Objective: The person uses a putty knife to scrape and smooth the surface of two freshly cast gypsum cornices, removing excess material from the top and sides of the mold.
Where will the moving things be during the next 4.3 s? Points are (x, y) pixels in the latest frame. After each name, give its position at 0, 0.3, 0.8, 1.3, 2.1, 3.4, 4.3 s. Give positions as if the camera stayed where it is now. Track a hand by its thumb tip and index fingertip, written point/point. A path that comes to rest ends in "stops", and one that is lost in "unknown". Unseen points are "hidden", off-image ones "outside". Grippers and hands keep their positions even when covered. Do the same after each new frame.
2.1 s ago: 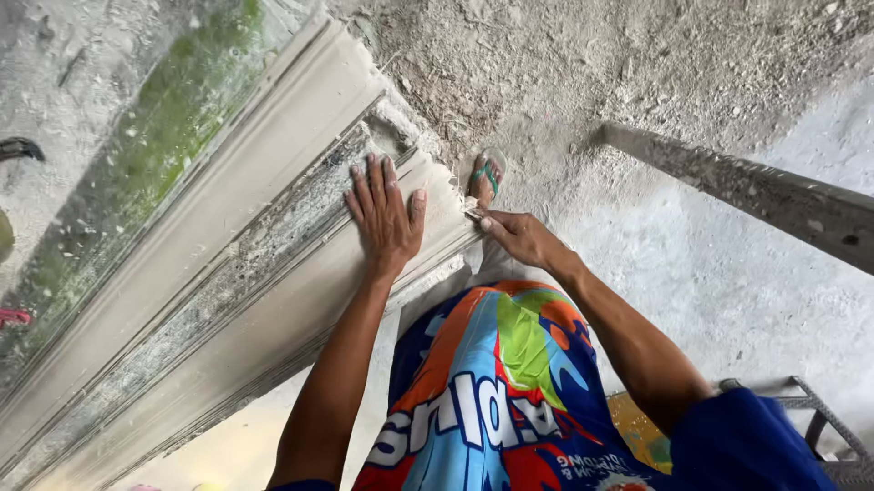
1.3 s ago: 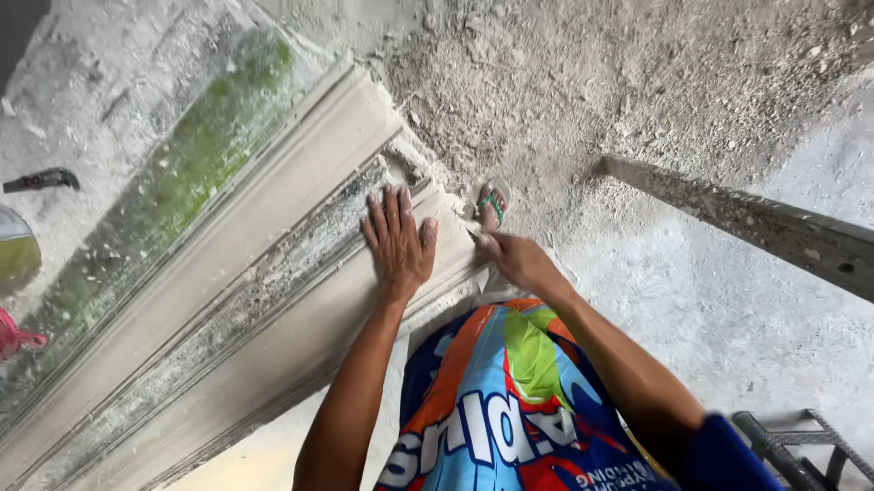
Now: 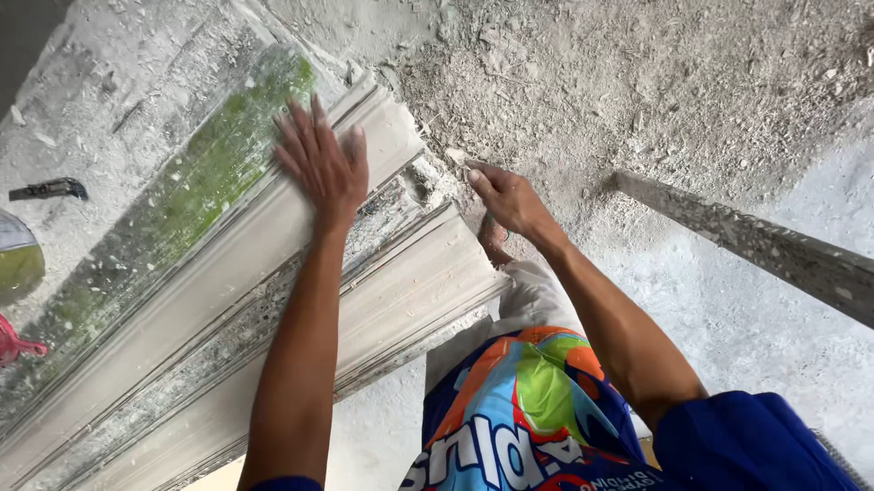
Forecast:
metal putty knife: (466, 165) (437, 148) (404, 125) (390, 88) (466, 148) (520, 200) (457, 178)
left hand: (357, 133)/(312, 103) (358, 126)/(329, 95) (360, 124)/(329, 94) (358, 127)/(328, 96) (356, 128)/(324, 97) (350, 247)/(341, 252) (348, 308)/(322, 300)
right hand: (470, 182)/(468, 188) (435, 156)/(445, 182) (412, 139)/(416, 144) (394, 94)/(398, 108) (463, 155)/(462, 159) (522, 213)/(529, 177) (473, 209)/(453, 176)

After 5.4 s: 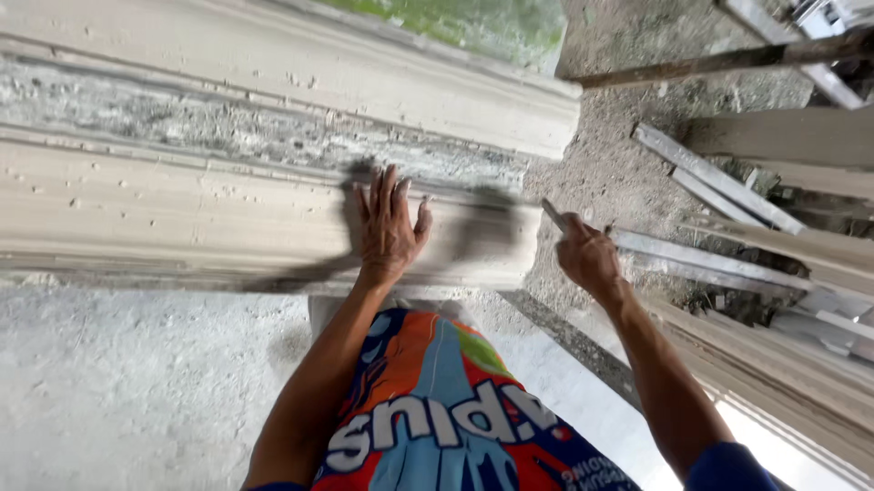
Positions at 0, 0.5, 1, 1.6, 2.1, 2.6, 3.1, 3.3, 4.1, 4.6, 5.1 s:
metal putty knife: (557, 218) (569, 235) (631, 260) (515, 237) (417, 214) (360, 206) (303, 194) (420, 198) (594, 251) (440, 198) (499, 215)
left hand: (426, 211)/(410, 186) (425, 216)/(410, 192) (427, 210)/(410, 190) (345, 205)/(336, 180) (243, 202)/(226, 169) (254, 208)/(240, 176) (253, 221)/(235, 171) (245, 204)/(236, 174) (236, 193)/(220, 163) stops
right hand: (557, 250)/(553, 230) (572, 245)/(573, 272) (635, 278)/(642, 281) (527, 235)/(512, 239) (443, 195)/(439, 202) (402, 194)/(405, 200) (352, 189)/(337, 192) (452, 204)/(439, 203) (586, 260)/(592, 271) (457, 220)/(460, 211) (535, 219)/(535, 221)

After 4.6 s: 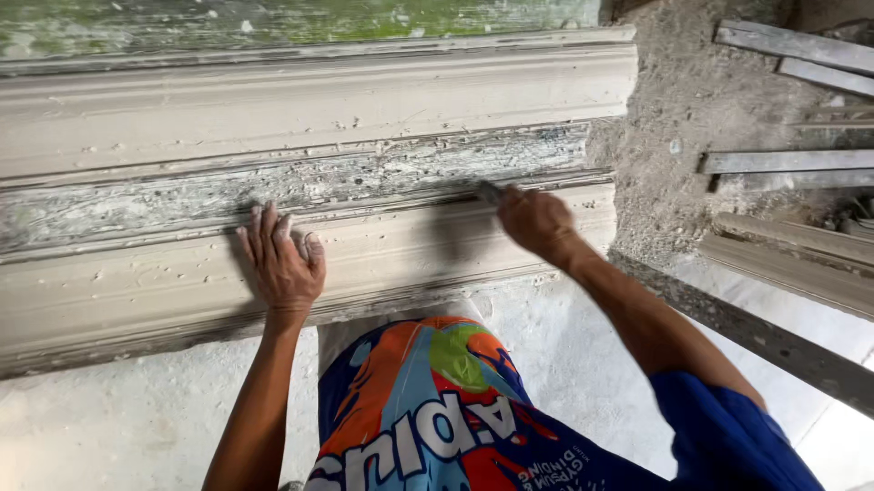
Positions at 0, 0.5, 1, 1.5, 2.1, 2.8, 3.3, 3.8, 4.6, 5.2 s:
metal putty knife: (493, 194) (559, 198) (623, 177) (536, 197) (606, 169) (420, 218) (257, 243) (453, 213) (206, 242) outside
left hand: (311, 246)/(291, 226) (313, 245)/(289, 226) (314, 247)/(290, 229) (314, 247)/(293, 228) (315, 248)/(295, 232) (117, 283)/(58, 333) (149, 284)/(66, 332) (155, 285)/(71, 326) (166, 300)/(76, 333) (181, 305)/(112, 306)
right hand: (516, 212)/(516, 201) (599, 193)/(600, 196) (604, 159)/(612, 170) (547, 184)/(538, 187) (608, 177)/(606, 180) (433, 236)/(425, 214) (289, 254)/(271, 242) (476, 227)/(468, 209) (234, 265)/(220, 248) outside

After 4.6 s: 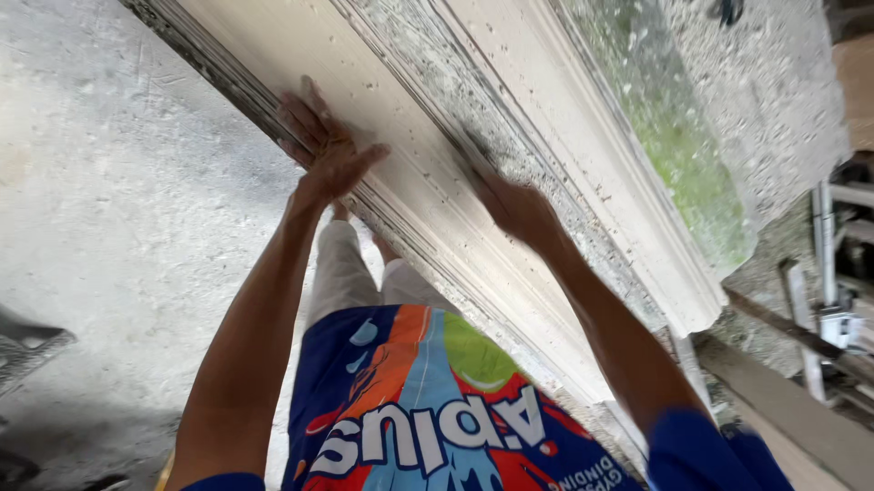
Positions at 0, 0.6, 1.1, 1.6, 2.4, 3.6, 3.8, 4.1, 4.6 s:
metal putty knife: (477, 160) outside (355, 33) outside outside outside hidden hidden hidden
left hand: (396, 156)/(304, 95) (404, 171)/(333, 103) outside outside unknown
right hand: (479, 195)/(470, 170) outside (344, 52)/(376, 56) outside outside outside unknown

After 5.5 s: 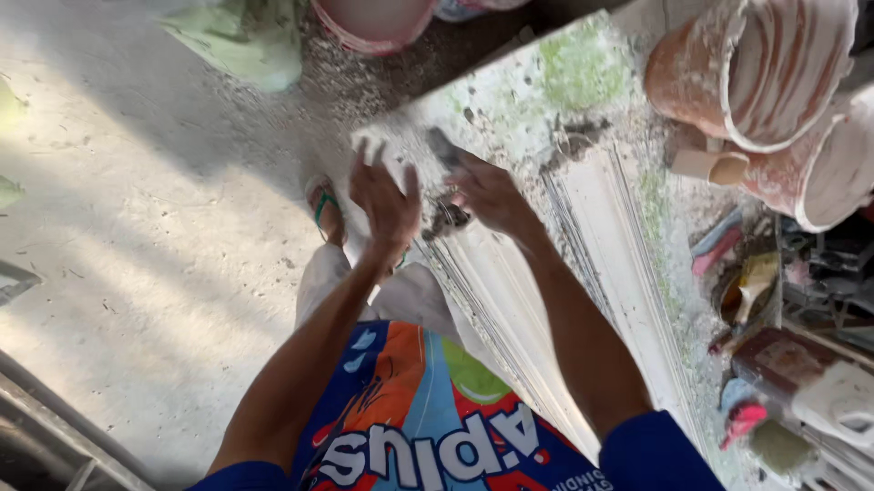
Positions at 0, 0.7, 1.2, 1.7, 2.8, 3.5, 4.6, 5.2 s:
metal putty knife: (448, 153) (432, 86) (434, 128) (473, 266) (532, 225) (525, 207) (525, 202) (457, 309)
left hand: (414, 173)/(386, 148) (347, 76)/(373, 95) (344, 81)/(379, 103) (249, 132)/(200, 131) (345, 279)/(322, 253) (271, 142)/(252, 118) (456, 121)/(435, 109) (521, 165)/(531, 147)
right hand: (454, 184)/(445, 173) (432, 132)/(436, 109) (427, 123)/(438, 117) (469, 300)/(470, 301) (528, 251)/(521, 248) (523, 236)/(531, 231) (519, 206)/(508, 219) (456, 307)/(455, 308)

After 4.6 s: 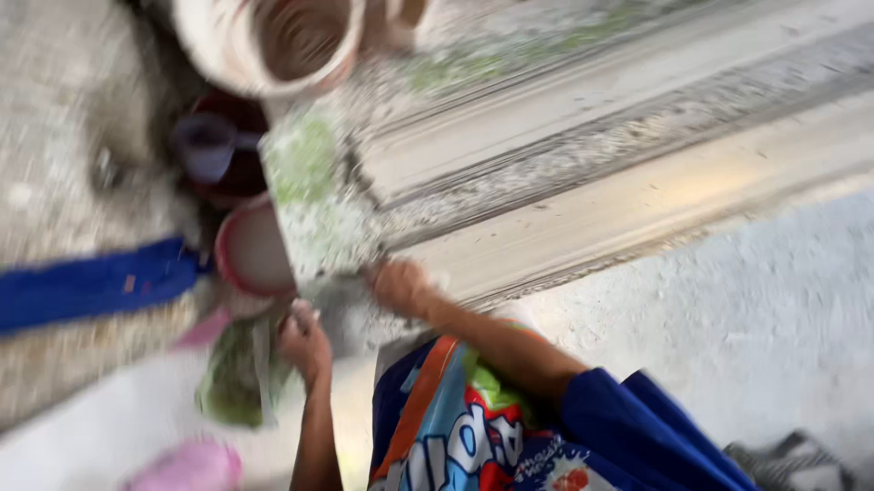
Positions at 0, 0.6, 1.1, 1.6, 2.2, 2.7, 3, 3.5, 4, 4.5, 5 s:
metal putty knife: (369, 274) (473, 331) (515, 363) (520, 306) (405, 266) (635, 165) (751, 121) (819, 88) (727, 118) (792, 106) outside
left hand: (301, 320)/(297, 327) (348, 260)/(335, 248) (433, 260)/(430, 233) (373, 266)/(356, 242) (309, 307)/(292, 292) (402, 257)/(389, 239) (505, 237)/(487, 215) (515, 231)/(488, 209) (528, 218)/(501, 203) (752, 134)/(718, 108) (745, 136)/(726, 111)
right hand: (371, 280)/(382, 291) (470, 332)/(471, 334) (500, 372)/(498, 379) (506, 339)/(509, 307) (433, 246)/(419, 244) (658, 139)/(639, 157) (778, 88)/(757, 104) (844, 64)/(813, 81) (768, 90)/(758, 99) (840, 71)/(818, 84) outside

